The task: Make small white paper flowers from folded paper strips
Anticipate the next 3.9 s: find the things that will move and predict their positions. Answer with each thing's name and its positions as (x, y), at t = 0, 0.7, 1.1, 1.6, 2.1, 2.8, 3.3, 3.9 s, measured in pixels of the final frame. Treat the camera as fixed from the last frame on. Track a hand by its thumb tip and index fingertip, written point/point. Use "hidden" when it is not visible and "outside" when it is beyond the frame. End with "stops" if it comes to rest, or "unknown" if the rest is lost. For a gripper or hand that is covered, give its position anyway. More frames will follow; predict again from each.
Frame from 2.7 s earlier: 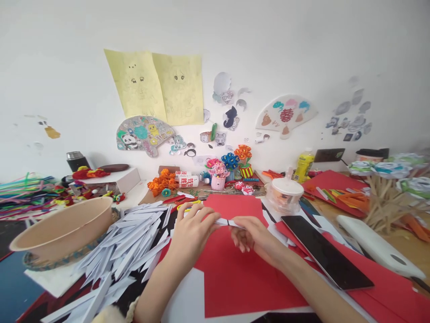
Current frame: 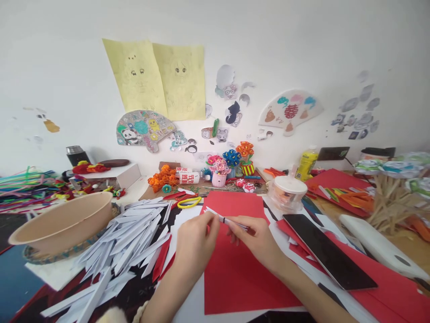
left hand: (214, 219)/(214, 232) (213, 216)/(212, 217) (215, 219)/(215, 222) (217, 223)/(223, 220) (218, 226)/(227, 225) (233, 229)/(227, 224) (219, 231)/(225, 225) (219, 221)/(223, 219)
right hand: (230, 224)/(227, 234) (233, 221)/(228, 216) (234, 219)/(224, 219) (234, 217)/(226, 210) (234, 219)/(228, 201) (233, 219)/(226, 204) (228, 227)/(220, 208) (228, 227)/(219, 208)

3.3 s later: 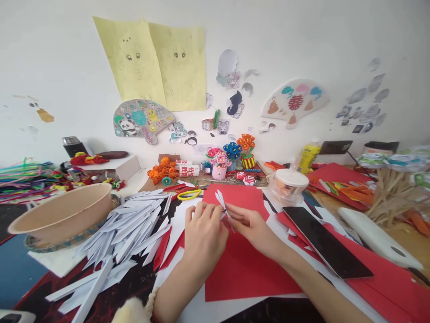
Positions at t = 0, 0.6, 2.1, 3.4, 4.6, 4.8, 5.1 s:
white folded paper flower: (225, 210) (225, 207) (225, 209) (233, 212) (232, 216) (230, 216) (228, 218)
left hand: (219, 223)/(224, 216) (219, 213)/(223, 211) (220, 212)/(217, 220) (218, 217)/(221, 212) (227, 223)/(227, 222) stops
right hand: (227, 218)/(219, 200) (227, 218)/(219, 200) (230, 217)/(224, 198) (235, 217)/(229, 215) (238, 216)/(232, 222) (238, 215)/(231, 223) (230, 220)/(227, 225)

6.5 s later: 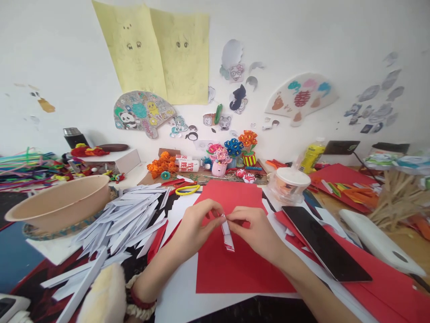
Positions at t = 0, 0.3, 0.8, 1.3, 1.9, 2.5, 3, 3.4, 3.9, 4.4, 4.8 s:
white folded paper flower: (226, 230) (226, 228) (226, 230) (236, 234) (222, 217) (219, 216) (222, 217) (227, 217) (226, 216) (223, 215) (231, 204)
left hand: (224, 217)/(224, 219) (221, 214)/(221, 215) (223, 217)/(223, 219) (232, 224)/(232, 225) (214, 208)/(216, 213) (209, 206)/(213, 211) (215, 209)/(219, 216) (217, 211)/(219, 216) (213, 208)/(216, 213) (210, 203)/(210, 201) (222, 214)/(219, 213)
right hand: (226, 221)/(230, 234) (221, 223)/(220, 224) (224, 222)/(224, 226) (235, 222)/(237, 233) (220, 234)/(221, 197) (221, 243)/(224, 193) (230, 227)/(222, 208) (231, 223)/(227, 219) (231, 218)/(227, 220) (229, 218)/(225, 221) (240, 210)/(235, 214)

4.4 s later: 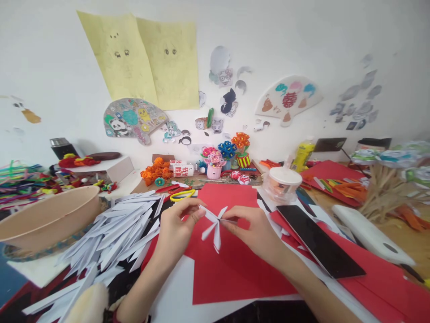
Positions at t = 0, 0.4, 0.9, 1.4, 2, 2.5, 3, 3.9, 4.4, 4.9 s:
white folded paper flower: (218, 221) (225, 209) (218, 213) (217, 209) (212, 206) (217, 205) (217, 208) (217, 218) (218, 222) (220, 226)
left hand: (204, 209)/(204, 207) (217, 219)/(213, 219) (213, 219)/(216, 228) (216, 217)/(220, 222) (216, 210)/(217, 212) (221, 214)/(221, 213) (221, 215)/(222, 217) (213, 222)/(211, 232) (214, 225)/(214, 228) (218, 229)/(215, 238)
right hand: (223, 223)/(220, 226) (234, 214)/(230, 218) (228, 219)/(223, 222) (227, 224)/(216, 216) (223, 212)/(221, 221) (218, 224)/(222, 234) (217, 231)/(227, 236) (228, 216)/(223, 214) (222, 230)/(221, 219) (224, 229)/(224, 232)

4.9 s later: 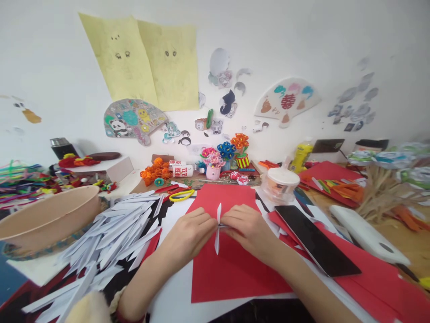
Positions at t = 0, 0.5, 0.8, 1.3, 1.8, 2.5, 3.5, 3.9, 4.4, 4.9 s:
white folded paper flower: (219, 225) (213, 221) (216, 218) (220, 223) (221, 222) (221, 238) (217, 234) (217, 233) (222, 226) (222, 225)
left hand: (217, 229)/(214, 237) (212, 221)/(211, 231) (217, 215)/(213, 228) (218, 223)/(212, 233) (222, 219)/(217, 235) (212, 238)/(211, 246) (214, 235)/(215, 240) (214, 236)/(213, 244) (213, 231)/(209, 232) (209, 235)/(217, 230)
right hand: (222, 228)/(222, 232) (212, 224)/(218, 234) (216, 216)/(219, 230) (218, 225)/(224, 233) (219, 222)/(229, 234) (225, 229)/(222, 241) (222, 235)/(224, 240) (221, 235)/(223, 241) (231, 221)/(222, 210) (225, 226)/(223, 218)

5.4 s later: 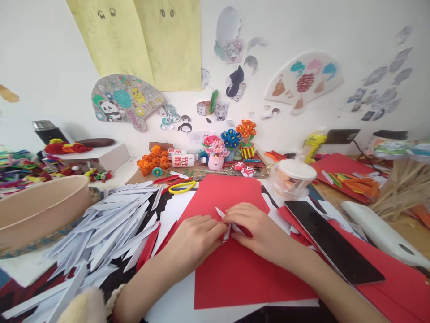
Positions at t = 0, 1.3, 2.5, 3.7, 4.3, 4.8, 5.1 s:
left hand: (224, 236)/(223, 239) (227, 240)/(222, 251) (231, 247)/(232, 242) (228, 233)/(231, 239) (228, 234)/(230, 244) (227, 230)/(233, 234) (227, 231)/(233, 235)
right hand: (234, 231)/(223, 230) (235, 234)/(229, 237) (242, 234)/(234, 240) (243, 233)/(236, 240) (246, 231)/(234, 239) (240, 230)/(236, 233) (242, 234)/(235, 235)

